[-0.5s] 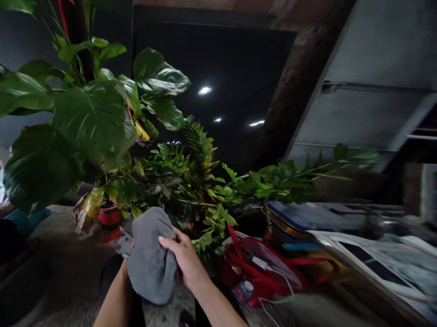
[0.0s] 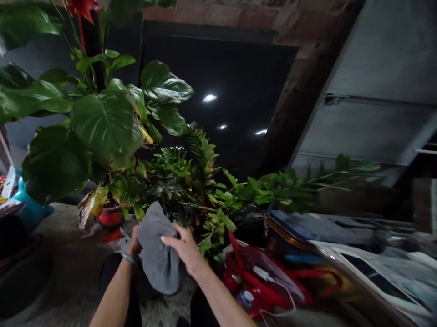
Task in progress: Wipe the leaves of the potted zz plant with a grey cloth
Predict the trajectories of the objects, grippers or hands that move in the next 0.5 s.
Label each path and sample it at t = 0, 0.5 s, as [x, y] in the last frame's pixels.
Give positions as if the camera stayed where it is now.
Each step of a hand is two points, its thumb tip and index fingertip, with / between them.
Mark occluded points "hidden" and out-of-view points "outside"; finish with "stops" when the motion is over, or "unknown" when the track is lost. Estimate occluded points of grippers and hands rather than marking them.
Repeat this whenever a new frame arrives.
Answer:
grey cloth with yellow underside: [159, 250] [172, 252]
right hand: [162, 234]/[162, 228] [174, 234]/[174, 229]

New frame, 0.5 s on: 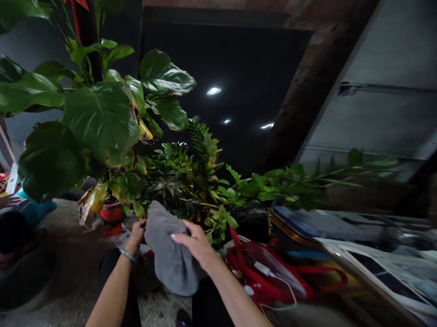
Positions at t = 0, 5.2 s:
grey cloth with yellow underside: [171, 250] [185, 256]
left hand: [152, 228]/[153, 226] [143, 219]/[155, 219]
right hand: [173, 232]/[173, 226] [191, 237]/[189, 229]

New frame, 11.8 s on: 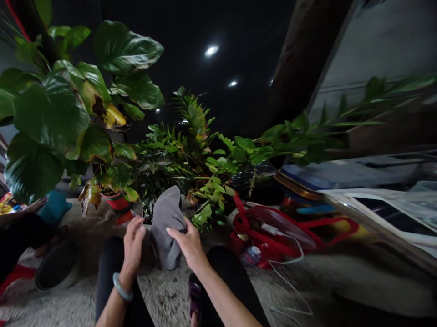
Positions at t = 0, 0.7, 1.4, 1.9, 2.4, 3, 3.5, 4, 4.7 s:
grey cloth with yellow underside: [167, 227] [143, 232] [139, 201] [156, 217] [156, 212] [171, 189] [166, 191] [155, 191] [158, 218]
left hand: [144, 226]/[144, 219] [152, 245]/[150, 243] [143, 214]/[139, 211] [145, 207]/[152, 193] [147, 205]/[152, 194] [160, 186]/[162, 176] [155, 186]/[156, 178] [144, 187]/[145, 173] [151, 222]/[152, 206]
right hand: [166, 230]/[169, 220] [156, 273]/[144, 243] [174, 191]/[175, 197] [171, 209]/[175, 212] [177, 211]/[178, 214] [179, 209]/[182, 214] stops

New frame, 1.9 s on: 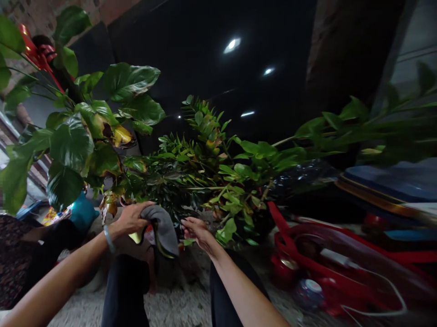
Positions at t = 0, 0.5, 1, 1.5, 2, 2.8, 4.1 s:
grey cloth with yellow underside: [158, 227] [159, 222] [172, 200] [169, 202] [158, 201] [164, 229] [153, 195]
left hand: [148, 217]/[155, 204] [150, 215]/[156, 205] [161, 197]/[165, 187] [157, 197]/[160, 189] [146, 198]/[149, 185] [156, 232]/[159, 216] [146, 195]/[145, 182]

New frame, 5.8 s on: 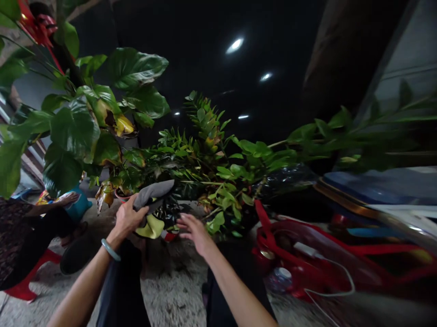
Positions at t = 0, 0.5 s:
left hand: [149, 210]/[145, 197] [146, 226]/[147, 214]
right hand: [179, 216]/[178, 214] [152, 211]/[155, 204]

